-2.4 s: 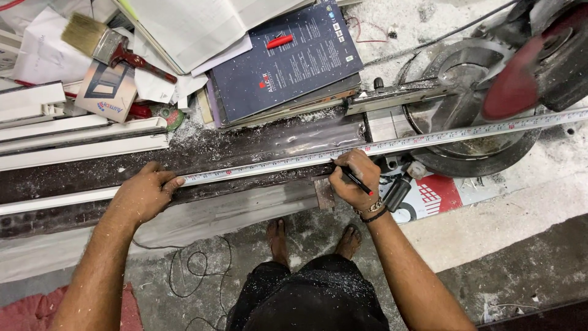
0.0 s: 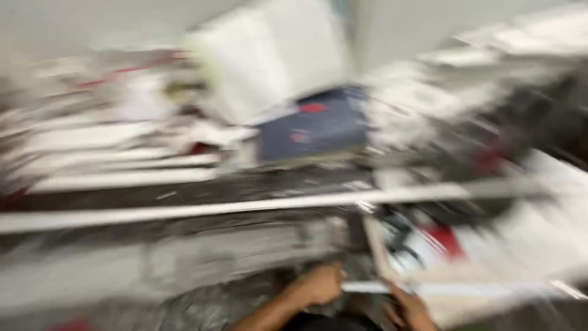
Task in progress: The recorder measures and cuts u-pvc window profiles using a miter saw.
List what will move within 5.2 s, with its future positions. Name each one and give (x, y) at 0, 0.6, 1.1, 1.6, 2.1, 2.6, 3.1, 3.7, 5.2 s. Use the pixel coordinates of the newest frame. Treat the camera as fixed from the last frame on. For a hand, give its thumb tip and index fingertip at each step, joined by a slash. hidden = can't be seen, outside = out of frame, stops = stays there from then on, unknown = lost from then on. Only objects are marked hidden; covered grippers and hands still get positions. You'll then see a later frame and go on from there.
tape measure: (441, 289) (415, 303) (451, 285) stops
black and red marker pen: hidden (434, 308) outside outside outside outside (560, 167) (548, 176) outside
long white uPVC profile: (266, 204) (266, 204) (343, 192) (358, 170) (368, 170) (367, 169) (366, 166) (365, 165) (307, 177)
miter saw: (524, 129) (524, 129) (524, 129) (557, 122) (556, 115) (541, 128) (501, 146) (498, 146) outside
left hand: (338, 286)/(335, 284) (393, 268)/(390, 262) (275, 208)/(266, 200) (370, 178)/(351, 168) (368, 178)/(353, 170) (366, 176)/(357, 171) (366, 176)/(357, 170) (364, 175)/(356, 169) (362, 178)/(352, 166)

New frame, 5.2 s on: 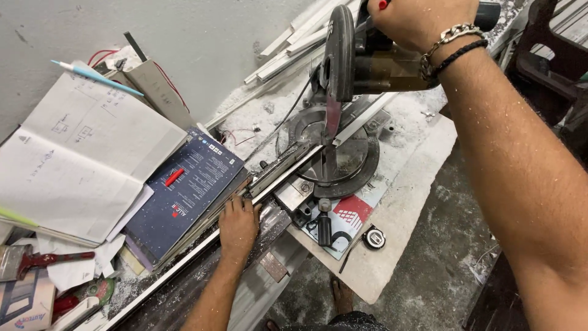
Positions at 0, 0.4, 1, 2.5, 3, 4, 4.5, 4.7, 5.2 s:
black and red marker pen: (383, 4) (386, 6) (390, 9) (372, 145) (366, 161) (368, 163) (417, 14) (421, 20) outside
long white uPVC profile: (216, 235) (215, 237) (212, 243) (183, 266) (181, 264) (182, 262) (174, 289) (180, 286) (232, 241)
miter saw: (372, 51) (369, 56) (370, 59) (362, 108) (358, 114) (360, 115) (368, 44) (367, 35) (381, 20)
left hand: (259, 208)/(246, 203) (262, 206)/(247, 205) (269, 201)/(245, 199) (256, 206)/(248, 197) (256, 207)/(248, 198) (260, 198)/(246, 196) (224, 243)/(218, 240) (234, 251)/(228, 242) (334, 142)/(327, 141)
right hand: outside/(398, 8) (377, 4)/(397, 18) (380, 14)/(398, 13) (363, 132)/(363, 119) (358, 144)/(359, 130) (362, 144)/(363, 127) (406, 12)/outside (406, 5)/outside outside

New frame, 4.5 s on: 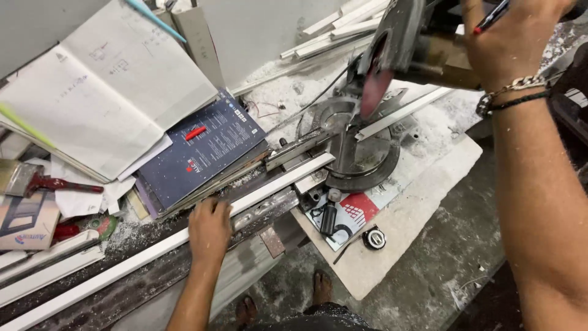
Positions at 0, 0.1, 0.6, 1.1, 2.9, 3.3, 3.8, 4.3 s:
tape measure: (374, 239) (374, 239) (374, 239) (374, 239) (379, 239) (375, 237) (377, 247) (326, 273)
black and red marker pen: (492, 17) (494, 24) outside outside (408, 244) (392, 231) (396, 243) (338, 269)
long white uPVC profile: (175, 241) (182, 239) (238, 209) (243, 208) hidden (330, 185) (316, 187) (335, 178)
miter saw: (423, 41) (429, 32) (469, 14) (469, 16) (424, 88) stops
left hand: (230, 209)/(225, 205) (239, 218)/(235, 209) (358, 136)/(351, 133) (356, 132)/(352, 134) unknown
right hand: (481, 12)/(495, 0) (483, 5)/outside outside outside (391, 242)/(399, 230) (373, 243)/(383, 220) (371, 249)/(378, 239) (328, 270)/(328, 260)

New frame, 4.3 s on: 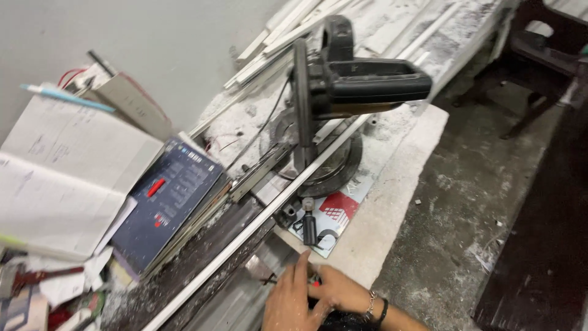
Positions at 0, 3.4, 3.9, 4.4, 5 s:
tape measure: (313, 287) (299, 178) (300, 176) (265, 221) (282, 207)
black and red marker pen: (315, 282) hidden hidden hidden (285, 262)
long white uPVC profile: (285, 195) hidden hidden (252, 230) (168, 316)
right hand: (304, 288)/(306, 276) (374, 111)/(375, 107) (370, 110)/(376, 111) (387, 132)/(388, 127) (267, 265)/(260, 260)

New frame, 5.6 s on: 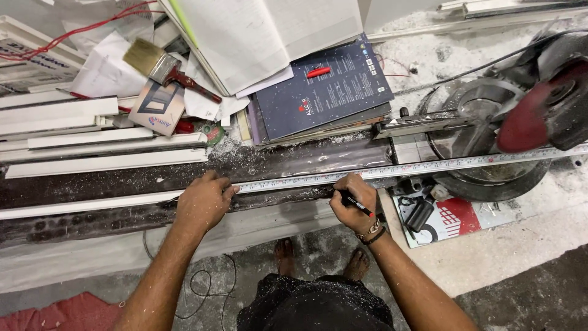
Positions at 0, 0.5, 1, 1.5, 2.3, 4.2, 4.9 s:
tape measure: (395, 170) (395, 171) (394, 171) (396, 169) (419, 225) (462, 255) (462, 255)
black and red marker pen: (356, 204) (348, 198) (347, 198) (349, 197) (429, 252) hidden outside
long white uPVC profile: (257, 187) (258, 187) (258, 187) (259, 185) (299, 179) stops
left hand: (236, 188)/(227, 184) (236, 188)/(228, 185) (236, 188)/(227, 185) (236, 187)/(227, 185) (259, 232)/(258, 225) unknown
right hand: (337, 191)/(339, 188) (332, 189)/(334, 186) (332, 188)/(332, 186) (332, 188)/(334, 187) (427, 234)/(408, 222) (517, 114)/(519, 106) outside

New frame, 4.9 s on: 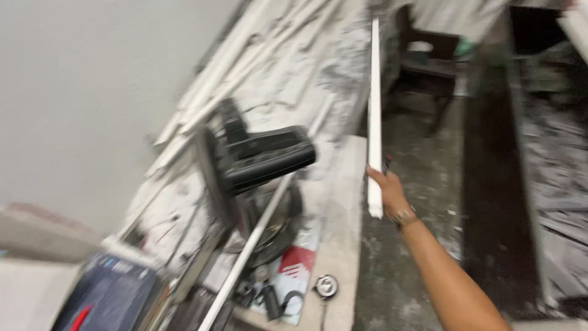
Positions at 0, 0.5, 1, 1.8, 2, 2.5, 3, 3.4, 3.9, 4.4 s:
black and red marker pen: (387, 165) hidden hidden (222, 173) (221, 174) (224, 191) (236, 218) (237, 223) (252, 228) (241, 220)
long white uPVC profile: (262, 225) (235, 246) (207, 269) (201, 277) (200, 274) (202, 272) (206, 265) (205, 269) (198, 280) (178, 311)
miter saw: (243, 161) (243, 161) (243, 161) (242, 155) (240, 154) (243, 166) (248, 177) (246, 181) (251, 190) (244, 181)
right hand: (370, 169)/(369, 180) outside unknown

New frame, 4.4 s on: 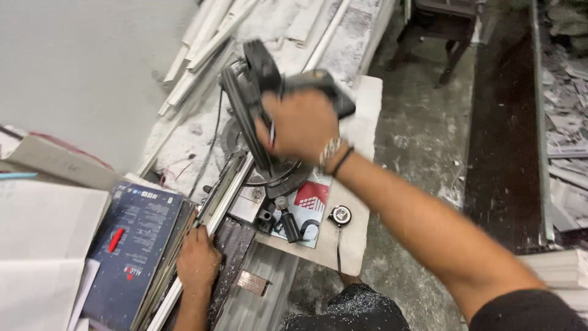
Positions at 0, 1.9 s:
cut white uPVC piece: (320, 51) (382, 48)
miter saw: (268, 103) (256, 87)
right hand: (260, 120)/(275, 105) (372, 123)/(381, 111)

